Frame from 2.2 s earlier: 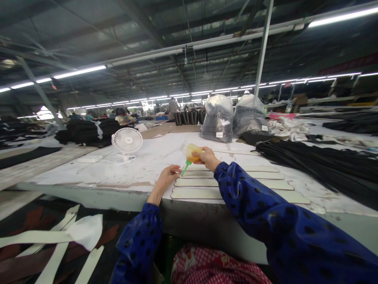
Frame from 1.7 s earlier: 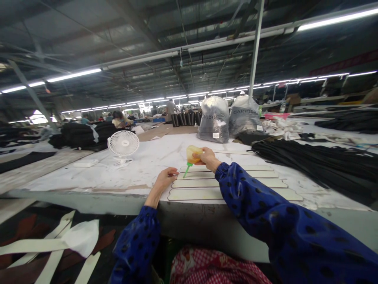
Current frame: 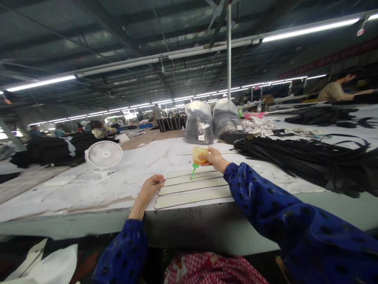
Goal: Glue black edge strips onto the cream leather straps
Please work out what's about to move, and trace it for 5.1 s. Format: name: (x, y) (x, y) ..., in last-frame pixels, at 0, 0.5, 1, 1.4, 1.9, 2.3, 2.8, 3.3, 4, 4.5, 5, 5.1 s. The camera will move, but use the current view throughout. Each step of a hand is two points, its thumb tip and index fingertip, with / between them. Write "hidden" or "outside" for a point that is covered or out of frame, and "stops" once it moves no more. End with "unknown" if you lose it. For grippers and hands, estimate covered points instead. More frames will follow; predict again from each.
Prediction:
yellow glue bottle with green nozzle: (199, 157) (200, 158) (211, 156) (217, 154) (227, 153) (236, 153) (246, 152) (258, 151) (272, 151) (224, 153) (187, 154) (179, 154)
left hand: (165, 184)/(164, 178) (165, 184)/(164, 178) (166, 184)/(163, 178) (165, 184)/(163, 179) (166, 184)/(163, 178) (166, 184)/(163, 178) (166, 183)/(163, 178) (166, 183)/(163, 178) (167, 183)/(164, 181) (161, 180)/(160, 180) (164, 176)/(166, 168) (164, 176)/(165, 168)
right hand: (198, 156)/(203, 152) (198, 157)/(203, 152) (210, 155)/(214, 151) (216, 155)/(221, 150) (226, 153)/(230, 150) (234, 152)/(239, 149) (244, 152)/(250, 148) (256, 151)/(263, 148) (269, 150)/(278, 148) unknown

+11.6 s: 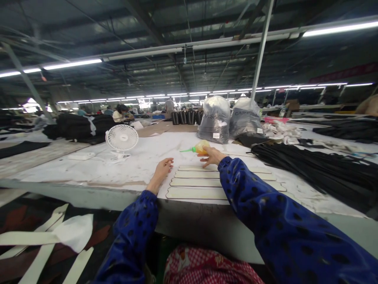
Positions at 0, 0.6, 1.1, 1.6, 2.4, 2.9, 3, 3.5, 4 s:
yellow glue bottle with green nozzle: (202, 148) (202, 144) (180, 155) (154, 163) stops
long black edge strip: hidden hidden hidden hidden (343, 138) (283, 257) (280, 255) (239, 217) (200, 207)
left hand: (171, 162)/(174, 160) (168, 152)/(171, 153) unknown
right hand: (202, 146)/(200, 149) (202, 141)/(200, 142) (186, 165)/(188, 156) (300, 178)/(298, 174) (339, 134)/(324, 134) (320, 281)/outside (305, 270)/(295, 273) (222, 221)/(212, 201) (200, 210)/(191, 204)

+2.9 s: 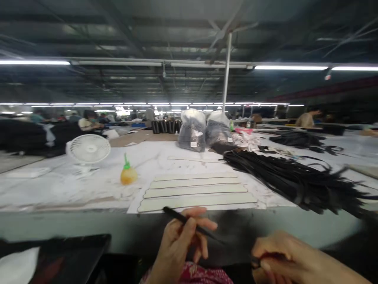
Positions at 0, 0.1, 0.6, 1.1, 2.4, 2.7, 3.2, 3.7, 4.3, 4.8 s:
long black edge strip: (233, 249) (233, 249) (202, 220) (171, 217) (195, 214) (194, 215) (193, 215) (165, 203) (195, 207) (196, 206)
left hand: (194, 217)/(203, 209) (192, 214)/(202, 215) (183, 218)/(191, 222) (153, 220)/(158, 220) (134, 209)/(137, 205) (135, 208)/(137, 204) (129, 213)/(137, 207) (134, 217)/(145, 205) (134, 219)/(150, 207) (133, 223)/(149, 208)
right hand: (259, 263)/(261, 276) (252, 257)/(249, 263) (187, 227)/(180, 209) (170, 220)/(162, 215) (148, 206)/(144, 210) (146, 207)/(141, 211) (146, 206)/(141, 211) (169, 199)/(163, 201) (176, 204)/(167, 209) (178, 203)/(167, 208)

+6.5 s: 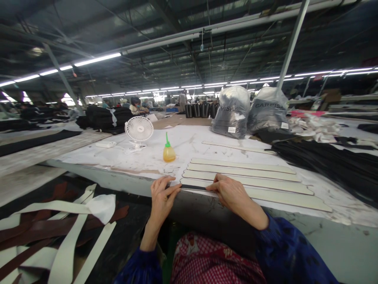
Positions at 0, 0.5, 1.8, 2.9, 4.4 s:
long black edge strip: (237, 196) (238, 195) (238, 192) (252, 196) (254, 196)
left hand: (176, 187)/(180, 183) (197, 188)/(206, 185) (223, 190)/(232, 189) (224, 194)/(237, 194) (252, 198)/(265, 198)
right hand: (217, 189)/(206, 191) (220, 188)/(208, 188) (244, 191)/(231, 190) (275, 198)/(261, 197) (323, 205)/(310, 197)

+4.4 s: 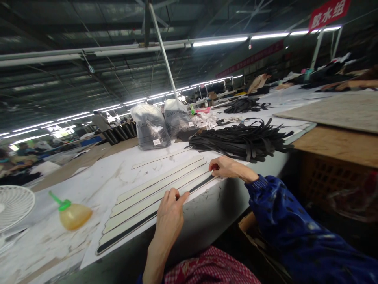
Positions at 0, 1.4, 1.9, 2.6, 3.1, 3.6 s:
long black edge strip: (180, 197) (178, 199) (179, 199) (179, 199) (176, 200) (170, 203)
left hand: (178, 201)/(189, 192) (208, 186)/(211, 180) (207, 186)/(210, 180) (207, 187)/(211, 181) (210, 189)/(210, 182) (121, 237)/(125, 224)

